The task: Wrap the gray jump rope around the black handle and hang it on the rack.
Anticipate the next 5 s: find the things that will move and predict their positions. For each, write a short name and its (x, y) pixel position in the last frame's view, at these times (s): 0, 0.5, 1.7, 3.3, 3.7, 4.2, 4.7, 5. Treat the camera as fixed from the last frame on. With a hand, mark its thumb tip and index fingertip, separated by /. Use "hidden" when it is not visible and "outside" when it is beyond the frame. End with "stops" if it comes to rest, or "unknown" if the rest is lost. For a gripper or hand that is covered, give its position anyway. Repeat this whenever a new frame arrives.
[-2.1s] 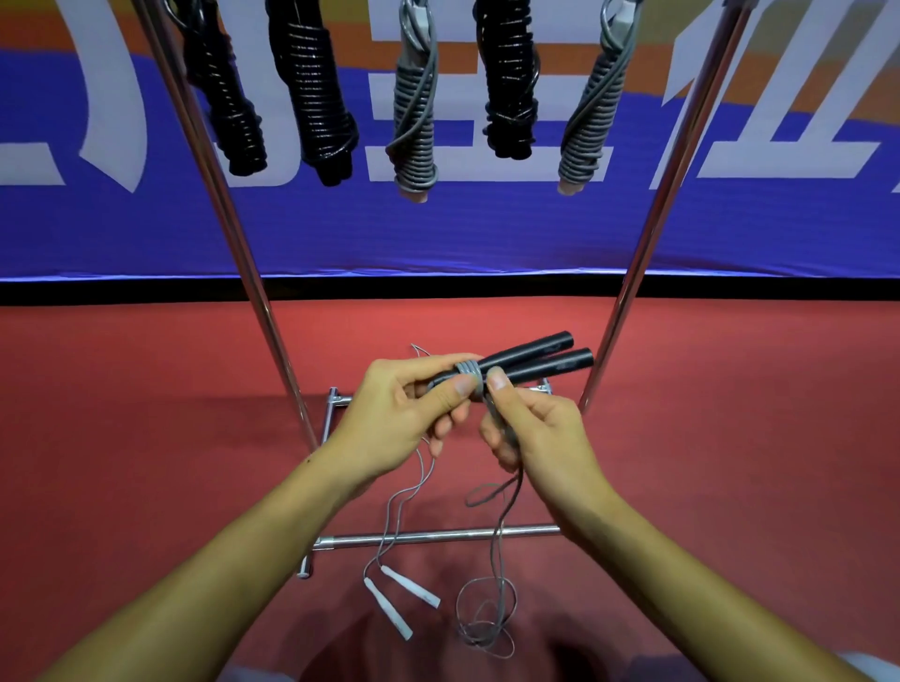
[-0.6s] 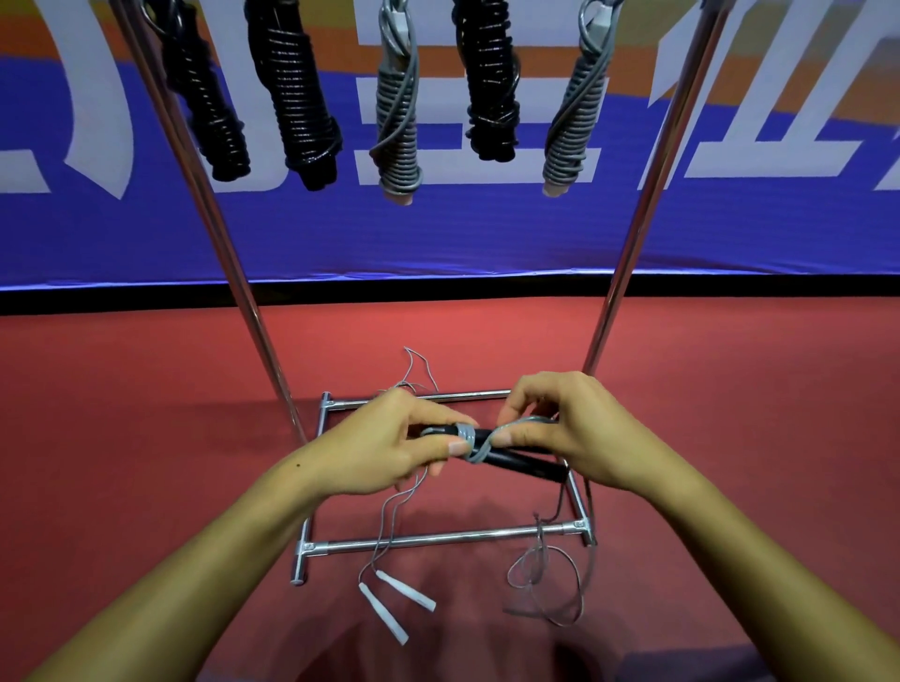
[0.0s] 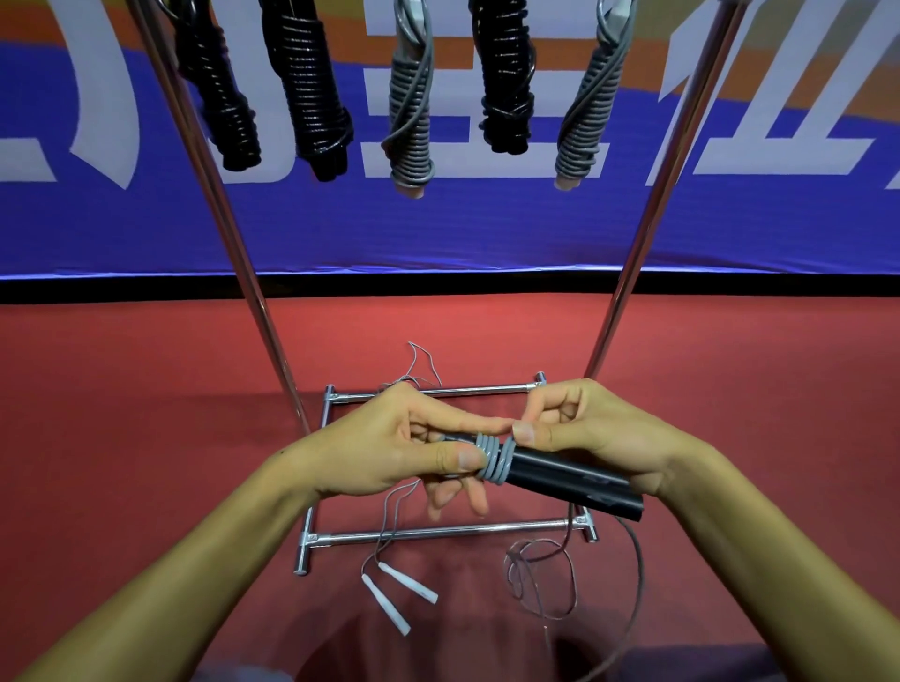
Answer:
gray jump rope with black handles: (532, 470) (517, 404) (492, 368) (488, 452) (499, 465) (525, 464) (489, 372) (487, 367)
left hand: (474, 453)/(510, 421) (461, 405)/(488, 363) (459, 389)/(478, 356) (456, 446)/(484, 423) (462, 454)/(472, 440) (466, 448)/(476, 431) (438, 384)/(440, 369) (450, 385)/(452, 363)
right hand: (519, 435)/(533, 442) (490, 402)/(482, 412) (484, 380)/(502, 437) (500, 449)/(501, 438) (496, 455)/(502, 443) (536, 438)/(508, 445) (487, 406)/(470, 395) (482, 372)/(508, 421)

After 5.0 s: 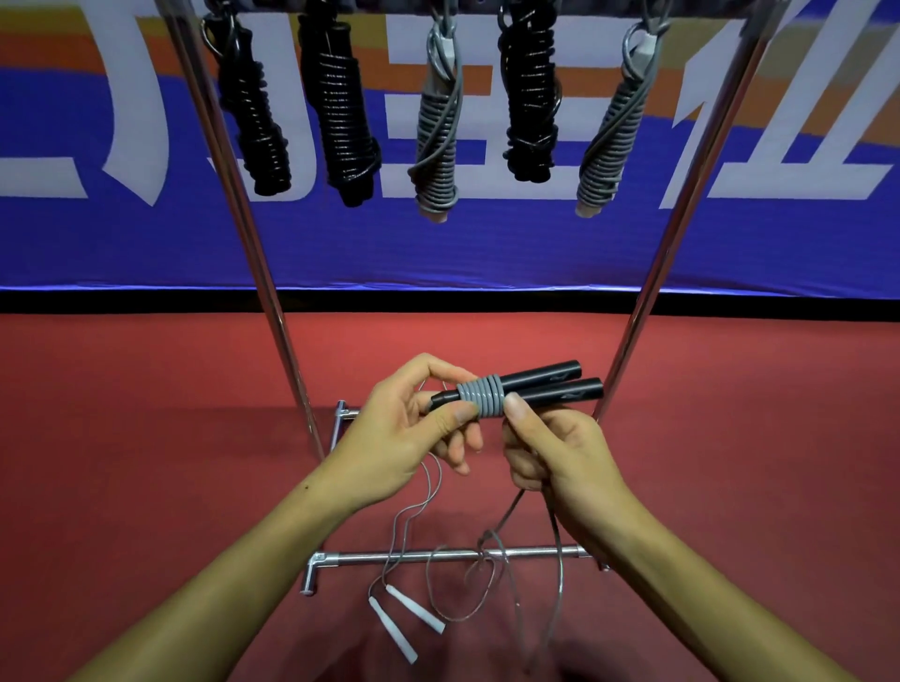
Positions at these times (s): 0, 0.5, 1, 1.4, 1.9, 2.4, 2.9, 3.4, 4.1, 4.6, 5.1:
gray jump rope with black handles: (509, 392) (508, 397) (494, 379) (482, 366) (476, 359) (480, 368) (474, 378) (493, 436) (515, 493) (544, 516) (528, 441)
left hand: (471, 409)/(472, 387) (475, 424)/(497, 378) (466, 405)/(484, 365) (457, 392)/(471, 347) (446, 389)/(462, 347) (451, 394)/(466, 355) (447, 396)/(464, 361) (459, 442)/(487, 417) (478, 492)/(516, 468) (487, 511)/(534, 463) (473, 447)/(507, 399)
right hand: (504, 397)/(529, 448) (508, 400)/(526, 447) (513, 428)/(515, 433) (517, 435)/(510, 418) (520, 433)/(490, 445) (530, 406)/(529, 414) (508, 426)/(520, 428) (519, 444)/(522, 435) (520, 475)/(531, 466) (545, 480)/(556, 484) (515, 430)/(521, 429)

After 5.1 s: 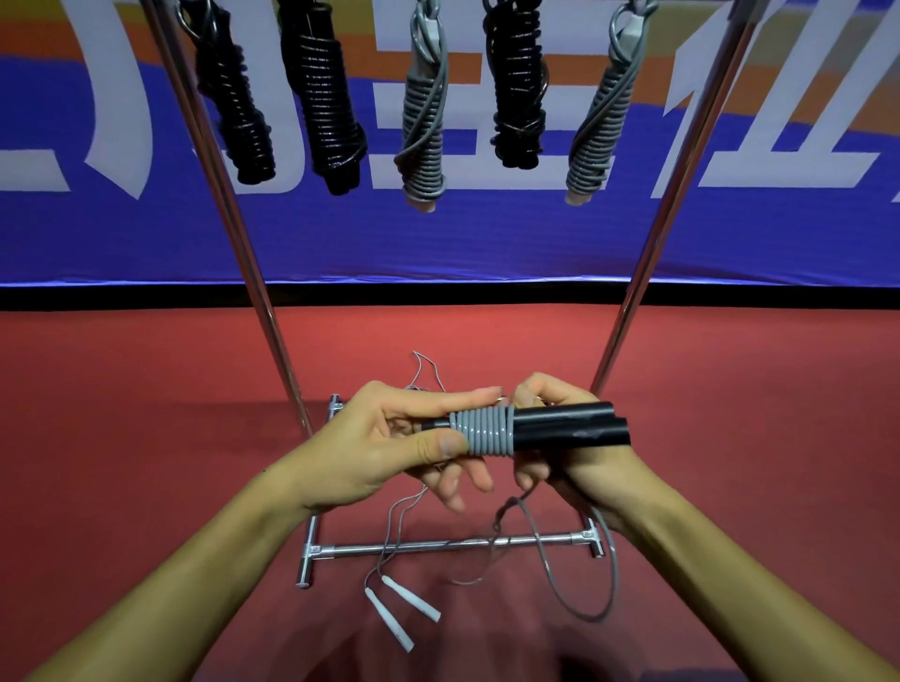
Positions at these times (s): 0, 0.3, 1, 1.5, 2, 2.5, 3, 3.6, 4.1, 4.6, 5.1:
gray jump rope with black handles: (517, 429) (494, 379) (496, 386) (482, 377) (446, 334) (345, 286) (362, 296) (471, 354) (478, 385) (475, 428) (491, 490)
left hand: (463, 435)/(497, 387) (450, 402)/(467, 350) (460, 413)/(480, 362) (451, 406)/(479, 349) (431, 370)/(440, 314) (336, 320)/(324, 270) (348, 328)/(343, 277) (450, 385)/(465, 336) (449, 405)/(466, 349) (457, 441)/(484, 417) (459, 490)/(502, 477)
right hand: (506, 418)/(510, 416) (490, 404)/(480, 412) (503, 390)/(516, 426) (483, 404)/(479, 406) (503, 449)/(495, 429) (503, 501)/(498, 469) (520, 519)/(513, 486) (481, 400)/(488, 376) (502, 414)/(517, 417) (494, 446)/(500, 435) (500, 504)/(517, 473)

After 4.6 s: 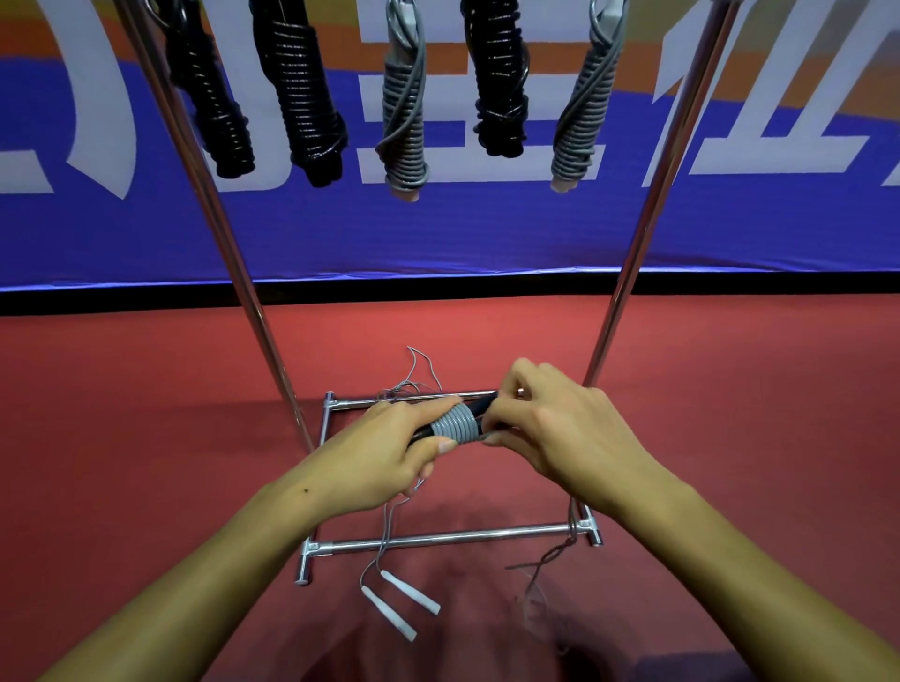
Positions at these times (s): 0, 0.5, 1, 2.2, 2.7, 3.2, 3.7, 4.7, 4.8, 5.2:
gray jump rope with black handles: (465, 420) (482, 482) (484, 505) (495, 437) (476, 377) (488, 380) (466, 381) (458, 371) (458, 372) (458, 410)
left hand: (447, 434)/(474, 410) (449, 483)/(493, 469) (450, 500)/(480, 494) (441, 451)/(482, 414) (433, 397)/(458, 361) (452, 410)/(471, 357) (440, 409)/(468, 351) (432, 393)/(452, 334) (431, 394)/(451, 334) (433, 420)/(463, 376)
right hand: (484, 438)/(491, 427) (491, 496)/(508, 465) (490, 500)/(508, 493) (488, 397)/(497, 413) (481, 395)/(478, 401) (495, 373)/(500, 418) (476, 381)/(473, 413) (494, 402)/(510, 408) (495, 400)/(510, 420) (491, 430)/(502, 428)

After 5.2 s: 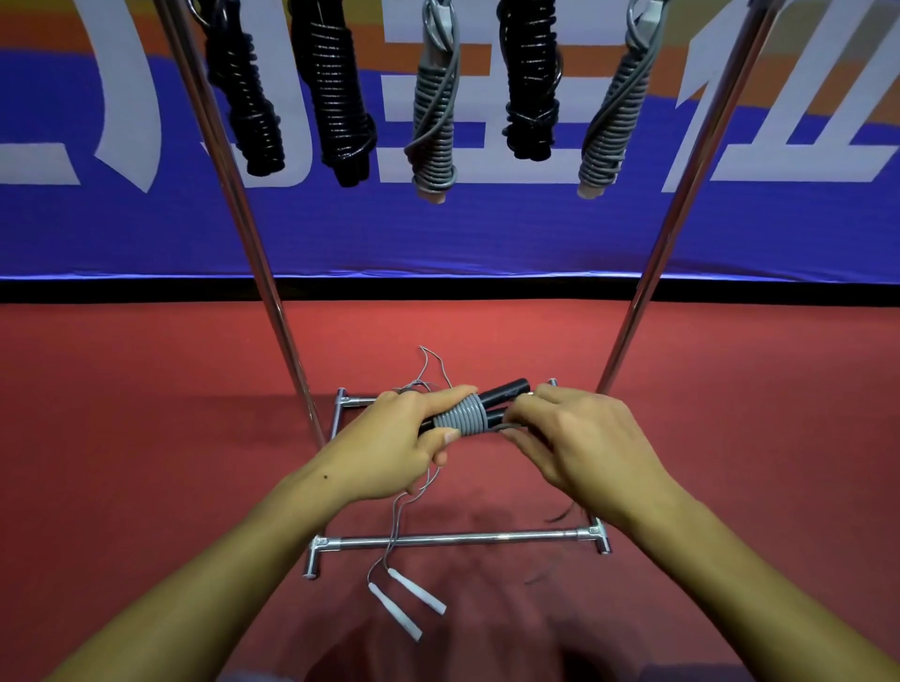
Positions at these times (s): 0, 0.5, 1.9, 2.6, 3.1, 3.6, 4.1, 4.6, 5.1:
gray jump rope with black handles: (477, 412) (487, 476) (511, 473) (512, 430) (499, 397) (494, 374) (489, 389) (457, 355) (464, 371)
left hand: (451, 421)/(482, 378) (453, 479)/(497, 445) (464, 472)/(500, 444) (462, 438)/(490, 404) (453, 416)/(476, 381) (456, 395)/(474, 364) (464, 416)/(488, 348) (434, 381)/(450, 322) (442, 396)/(460, 333)
right hand: (510, 433)/(520, 431) (507, 483)/(515, 464) (523, 436)/(529, 455) (516, 410)/(539, 415) (534, 407)/(501, 394) (513, 378)/(519, 426) (505, 387)/(536, 433) (511, 401)/(505, 413) (520, 404)/(539, 415)

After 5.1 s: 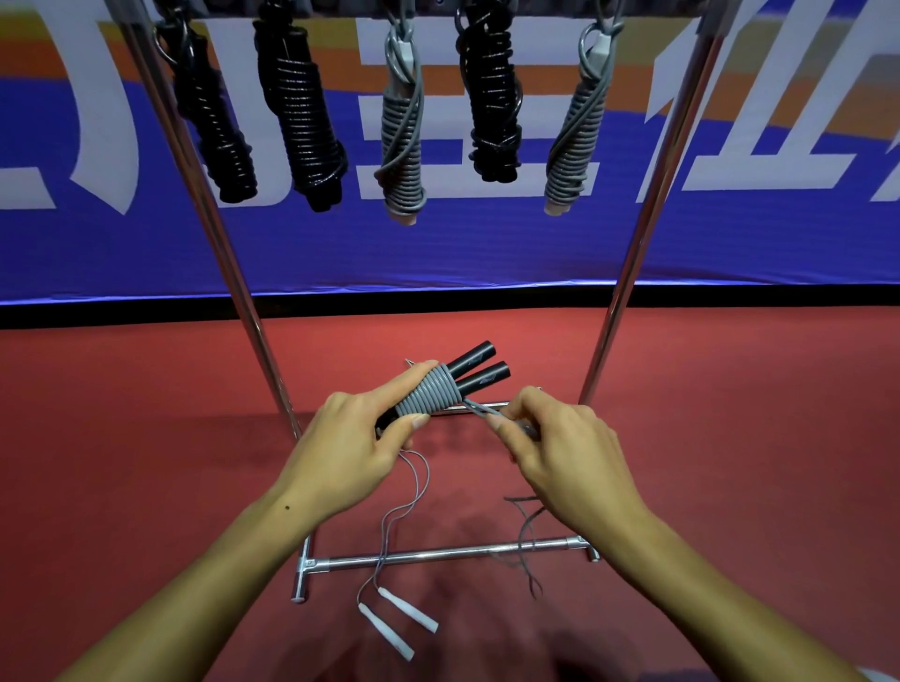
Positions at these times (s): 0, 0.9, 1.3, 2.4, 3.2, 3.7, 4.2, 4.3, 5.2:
gray jump rope with black handles: (440, 388) (450, 420) (465, 460) (483, 504) (473, 423) (472, 390) (482, 400) (482, 404) (459, 398)
left hand: (420, 413)/(435, 352) (430, 440)/(453, 382) (443, 470)/(477, 417) (451, 514)/(498, 462) (437, 450)/(466, 389) (441, 427)/(460, 370) (458, 433)/(472, 373) (462, 438)/(475, 368) (447, 429)/(467, 352)
right hand: (496, 419)/(516, 429) (489, 443)/(505, 442) (488, 457)/(501, 436) (495, 453)/(531, 476) (503, 428)/(501, 421) (508, 407)/(490, 399) (495, 390)/(532, 434) (496, 388)/(545, 430) (499, 413)/(483, 424)

